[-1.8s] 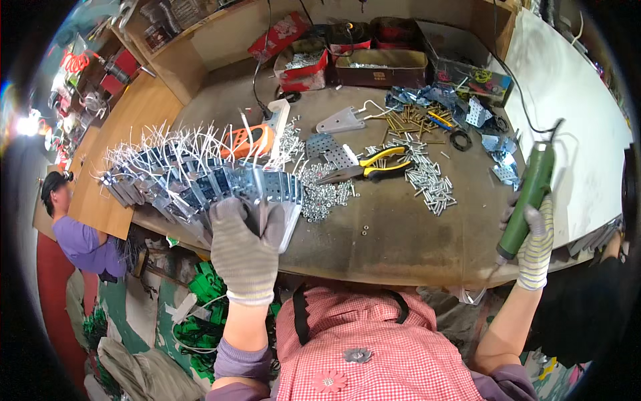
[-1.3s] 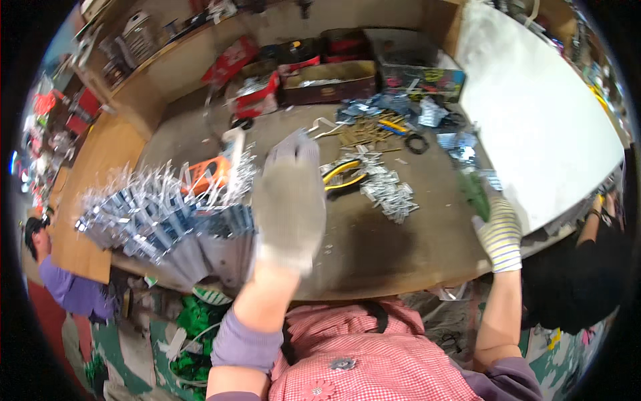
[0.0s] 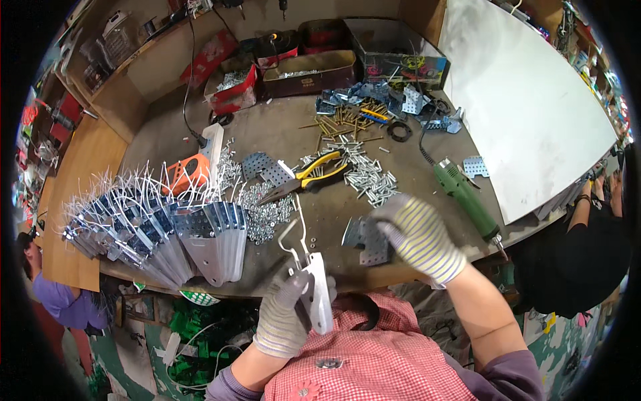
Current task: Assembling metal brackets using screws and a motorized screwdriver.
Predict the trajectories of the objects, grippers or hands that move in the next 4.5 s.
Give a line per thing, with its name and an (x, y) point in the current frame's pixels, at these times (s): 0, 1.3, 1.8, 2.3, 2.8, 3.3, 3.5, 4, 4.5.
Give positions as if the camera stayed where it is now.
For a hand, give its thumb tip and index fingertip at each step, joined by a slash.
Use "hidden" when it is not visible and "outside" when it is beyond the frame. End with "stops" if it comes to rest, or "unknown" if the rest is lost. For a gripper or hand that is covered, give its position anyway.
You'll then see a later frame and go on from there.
tapered metal bracket with white wires: (317, 291) (336, 306) (324, 297) (321, 288) (330, 292) (336, 293) (341, 298) (336, 291) (340, 287)
perforated metal plate: (353, 234) (334, 277) (320, 266) (317, 258) (326, 267) (327, 261) (325, 264) (334, 255) (337, 267)
perforated metal plate: (375, 244) (349, 237) (349, 237) (349, 237) (349, 237) (349, 237) (349, 237) (349, 237) (352, 254)
left hand: (300, 271)/(314, 264) (324, 284)/(351, 284) (309, 275)/(339, 273) (308, 268)/(330, 265) (326, 280)/(331, 268) (325, 280)/(340, 267) (333, 284)/(343, 265) (327, 278)/(348, 269) (326, 279)/(343, 268)
right hand: (388, 218)/(384, 207) (404, 193)/(399, 173) (407, 187)/(397, 170) (369, 257)/(364, 227) (355, 269)/(348, 248) (350, 274)/(332, 247) (343, 283)/(318, 256) (355, 288)/(352, 257) (366, 279)/(355, 234)

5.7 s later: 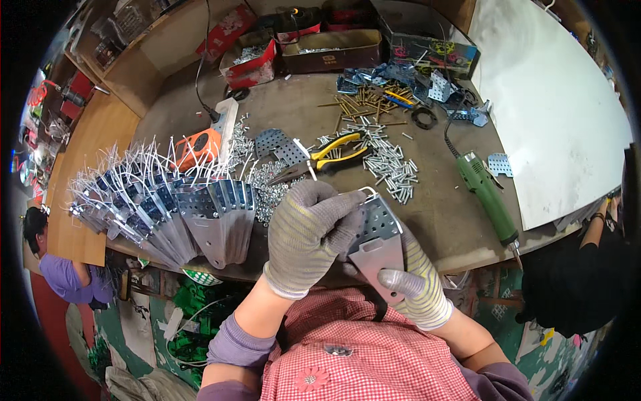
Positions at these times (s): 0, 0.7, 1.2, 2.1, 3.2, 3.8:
green electric screwdriver: (488, 197) (488, 197) (488, 197) (457, 219) (452, 219) (452, 219)
tapered metal bracket with white wires: (377, 251) (361, 242) (366, 251) (361, 252) stops
perforated metal plate: (373, 223) (353, 218) (369, 225) (364, 226) stops
left hand: (357, 219)/(357, 196) (345, 228)/(330, 194) (366, 248)/(358, 206) (368, 250)/(348, 201) (317, 241)/(313, 232) (344, 244)/(339, 239)
right hand: (393, 273)/(377, 209) (363, 277)/(367, 212) (469, 221)/(478, 193) (486, 202)/(475, 187) (480, 203)/(468, 176) (482, 204)/(470, 184)

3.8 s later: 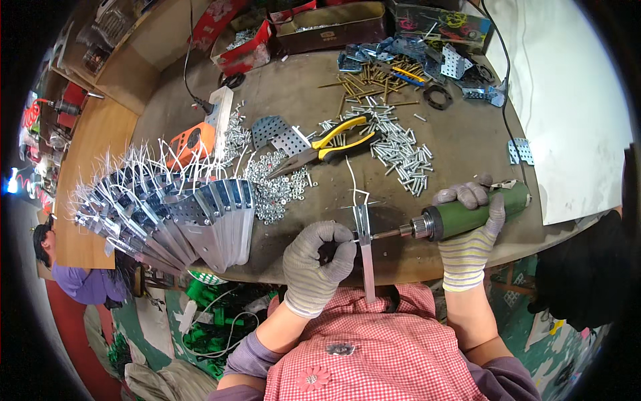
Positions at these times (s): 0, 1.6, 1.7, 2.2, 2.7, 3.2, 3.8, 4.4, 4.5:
tapered metal bracket with white wires: (366, 251) (357, 258) (349, 267) (365, 240) stops
perforated metal plate: (368, 221) (362, 235) (367, 269) (373, 262) stops
perforated metal plate: (358, 223) (348, 237) (352, 243) (364, 264) stops
left hand: (351, 243)/(345, 238) (336, 203)/(339, 209) (340, 263)/(336, 245) (342, 267)/(342, 234) (332, 228)/(333, 222) (351, 252)/(345, 245) stops
right hand: (504, 198)/(490, 175) (516, 208)/(486, 173) (519, 208)/(498, 177) (513, 202)/(495, 177) stops

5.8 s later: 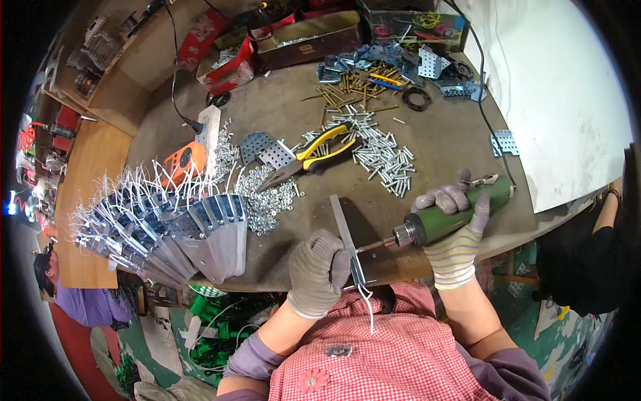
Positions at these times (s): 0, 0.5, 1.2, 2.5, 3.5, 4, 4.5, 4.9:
green electric screwdriver: (455, 215) (454, 211) (504, 169) outside stops
tapered metal bracket with white wires: (348, 244) (348, 240) (185, 242) (192, 249) stops
yellow-handled pliers: (307, 157) (307, 157) (307, 157) (307, 157) (307, 157) (307, 157) (307, 157) (318, 145)
left hand: (346, 248)/(341, 250) (350, 247)/(347, 246) (224, 255)/(189, 255) (318, 256)/(312, 242) (289, 253)/(286, 245) (292, 249)/(293, 244) (299, 253)/(299, 247) (304, 207)/(306, 198)
right hand: (487, 191)/(469, 175) (484, 191)/(464, 173) (531, 166)/(496, 142) (407, 105)/(407, 56) (461, 204)/(462, 197) (456, 196)/(457, 188) (331, 144)/(301, 134) (344, 156)/(312, 127)

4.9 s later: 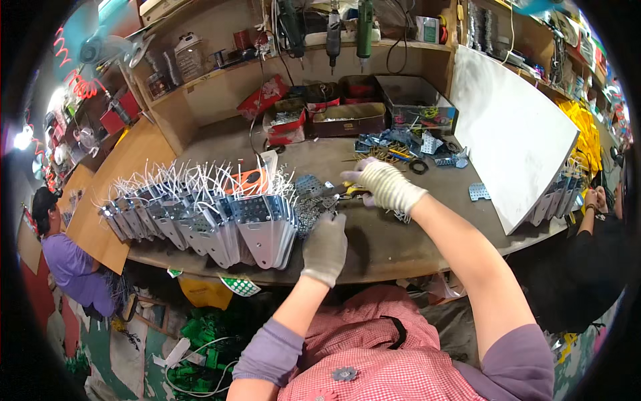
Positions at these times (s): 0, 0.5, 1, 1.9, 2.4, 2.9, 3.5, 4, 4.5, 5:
yellow-handled pliers: (352, 190) (454, 205) (461, 212) stops
handful of silver screws: (402, 214) (402, 214) (398, 212) (405, 242) (400, 266) (402, 282) (399, 288) (386, 292) (443, 296) (401, 211)
left hand: (339, 229)/(340, 224) (329, 215)/(327, 214) (405, 226)/(391, 183) (409, 266)/(415, 255) (402, 296)/(404, 285) (403, 295)/(403, 291) (404, 267)/(410, 282) (344, 230)/(376, 257) (376, 278)/(370, 250) (369, 281)/(371, 266)
right hand: (368, 199)/(350, 177) (452, 222)/(455, 201) (411, 212)/(401, 197) (368, 312)/(351, 295) (397, 290)/(378, 285) (398, 297)/(378, 285) (376, 308)/(366, 292) (367, 306)/(353, 295) (450, 275)/(443, 282) (408, 194)/(394, 186)

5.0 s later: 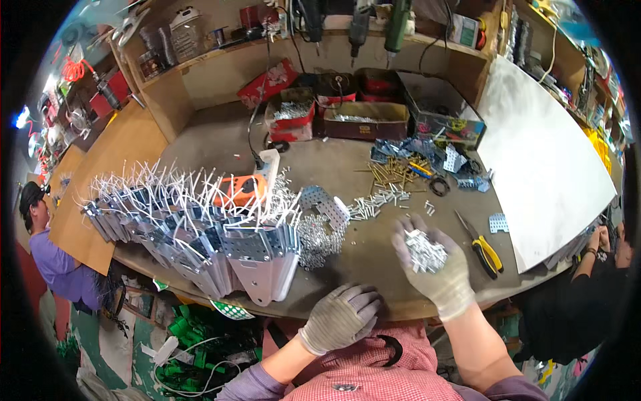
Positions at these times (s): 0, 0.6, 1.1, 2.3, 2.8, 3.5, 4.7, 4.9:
bunch of silver screws: (371, 205) (371, 205) (366, 202) (386, 202) (404, 240) (405, 241) (414, 246) (428, 254)
left hand: (377, 318)/(380, 302) (365, 315)/(369, 297) (363, 309)/(369, 296) (331, 189)/(330, 190) (386, 226)/(390, 217) (380, 224)/(380, 216) (417, 257)/(399, 215) (436, 269)/(432, 221)
right hand: (434, 228)/(420, 217) (328, 76)/(321, 83) (350, 219)/(344, 206) (410, 205)/(407, 199) (399, 201)/(395, 194) (404, 202)/(400, 193) (447, 230)/(443, 219) (440, 250)/(436, 237)

